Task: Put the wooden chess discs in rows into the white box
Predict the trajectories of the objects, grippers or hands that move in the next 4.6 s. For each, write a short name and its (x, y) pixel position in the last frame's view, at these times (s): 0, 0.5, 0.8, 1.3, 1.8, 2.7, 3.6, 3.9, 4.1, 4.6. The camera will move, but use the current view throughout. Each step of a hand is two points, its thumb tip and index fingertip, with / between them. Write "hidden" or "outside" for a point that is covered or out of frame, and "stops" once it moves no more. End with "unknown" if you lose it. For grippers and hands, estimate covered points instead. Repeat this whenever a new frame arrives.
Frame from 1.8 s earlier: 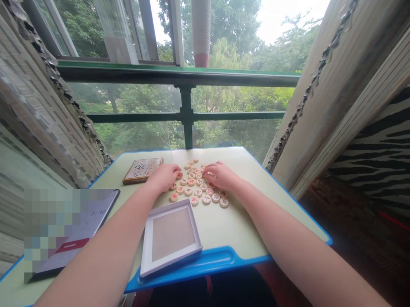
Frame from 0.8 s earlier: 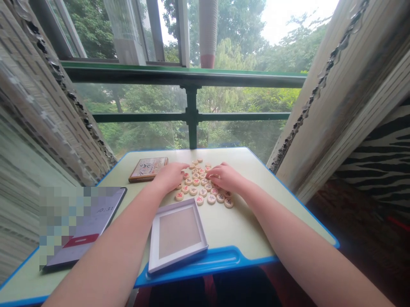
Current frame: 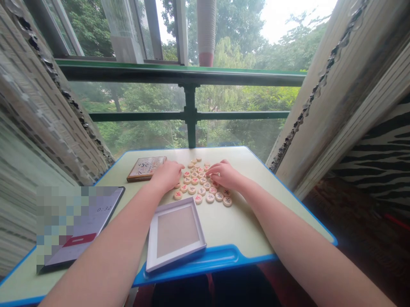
shallow white box: (176, 233) (176, 233) (176, 233) (176, 233) (176, 233) (176, 236) (194, 229) (194, 228) (199, 229) (205, 228)
left hand: (181, 171)/(184, 169) (175, 175)/(185, 172) (174, 175)/(185, 173) (176, 175)/(186, 172) (180, 173)/(187, 170) (195, 206)/(196, 205) (180, 205)/(178, 202) (175, 207)/(172, 203) (178, 207)/(174, 205) (185, 204)/(178, 202)
right hand: (213, 175)/(207, 177) (212, 177)/(205, 180) (213, 176)/(205, 177) (211, 175)/(206, 173) (219, 169)/(215, 168) (217, 173)/(215, 173) (210, 178)/(208, 177) (216, 175)/(214, 174) (217, 172)/(216, 172) (206, 178)/(205, 176)

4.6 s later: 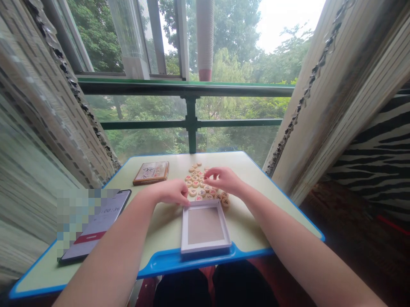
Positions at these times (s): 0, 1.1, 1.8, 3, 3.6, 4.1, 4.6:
left hand: (187, 205)/(180, 204) (186, 206)/(181, 210) (181, 206)/(181, 210) (184, 174)/(184, 176) (192, 172)/(195, 170) (184, 174)/(184, 175) (180, 175)/(185, 174)
right hand: (206, 181)/(205, 180) (190, 213)/(188, 213) (189, 214)/(186, 212) (205, 173)/(202, 173) (211, 171)/(208, 170) (214, 173)/(212, 174) (218, 176)/(211, 175)

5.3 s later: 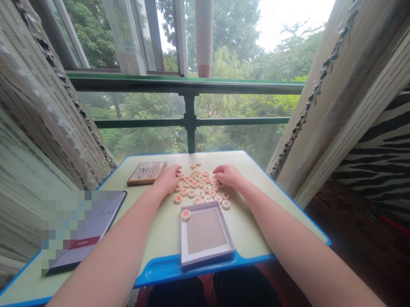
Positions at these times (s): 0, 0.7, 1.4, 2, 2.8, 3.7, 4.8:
left hand: (177, 177)/(182, 168) (180, 176)/(185, 176) (182, 177)/(185, 175) (183, 173)/(186, 172) (186, 173)/(186, 170) (189, 169)/(185, 174) (189, 168)/(184, 178)
right hand: (218, 176)/(213, 174) (216, 176)/(212, 176) (216, 175)/(212, 176) (201, 166)/(197, 166) (197, 169)/(197, 169) (203, 168)/(196, 169) (198, 162)/(194, 161)

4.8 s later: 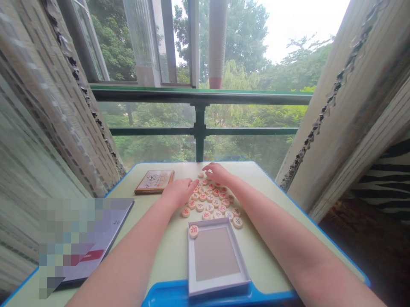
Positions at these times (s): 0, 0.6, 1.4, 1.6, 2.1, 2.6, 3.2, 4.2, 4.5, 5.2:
wooden chess disc with red character: hidden hidden hidden hidden (203, 184) (207, 200) (204, 229) (204, 240) (206, 240) (206, 233)
left hand: (198, 180)/(191, 189) (196, 179)/(191, 189) (188, 185)/(191, 185) (187, 186)/(191, 184) (187, 187)/(191, 184) (194, 184)/(189, 192) (189, 217)/(187, 217) (193, 225)/(188, 225) (195, 226)/(190, 227) (195, 226)/(192, 229)
right hand: (206, 172)/(202, 171) (204, 176)/(196, 173) (203, 185)/(203, 182) (202, 186)/(202, 182) (203, 185)/(203, 181) (204, 209)/(204, 202) (207, 233)/(206, 231) (211, 247)/(205, 239) (213, 245)/(208, 228) (213, 238)/(207, 227)

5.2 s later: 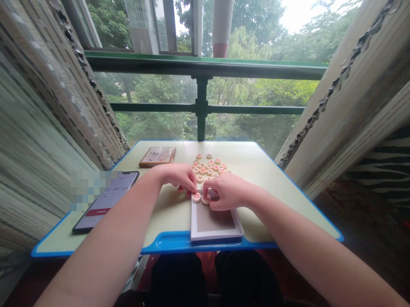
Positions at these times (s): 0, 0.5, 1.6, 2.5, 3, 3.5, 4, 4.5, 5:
wooden chess disc with red character: (206, 199) (205, 196) (206, 196) (197, 206) stops
left hand: (196, 192)/(193, 195) (197, 192)/(193, 195) (197, 194)/(193, 195) (197, 193)/(191, 193) (197, 193)/(191, 194) (198, 192)/(192, 193) (196, 164)/(196, 164) (193, 163)/(194, 162) (194, 167)/(198, 165)
right hand: (212, 201)/(206, 193) (211, 200)/(206, 194) (212, 199)/(205, 195) (203, 209)/(200, 206) (202, 208)/(199, 206) (213, 169)/(210, 169) (223, 161)/(219, 163) (222, 163)/(220, 165) (216, 170)/(215, 172)

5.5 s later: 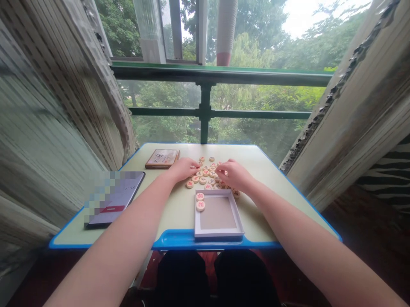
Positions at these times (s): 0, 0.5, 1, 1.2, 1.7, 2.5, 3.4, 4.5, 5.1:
wooden chess disc with red character: (217, 171) (213, 169) (210, 168) (208, 167) (207, 182) (201, 190) stops
left hand: (198, 170)/(200, 168) (209, 167)/(208, 157) (210, 172)/(212, 162) (209, 168)/(210, 162) (202, 187)/(197, 185) (198, 190)/(197, 190) (200, 188)/(197, 190) stops
right hand: (219, 172)/(217, 176) (214, 171)/(212, 168) (211, 172)/(207, 169) (210, 170)/(209, 167) (208, 183)/(209, 181) (203, 194)/(202, 192) (201, 195)/(201, 193) (202, 195)/(201, 193) (211, 187)/(207, 189)

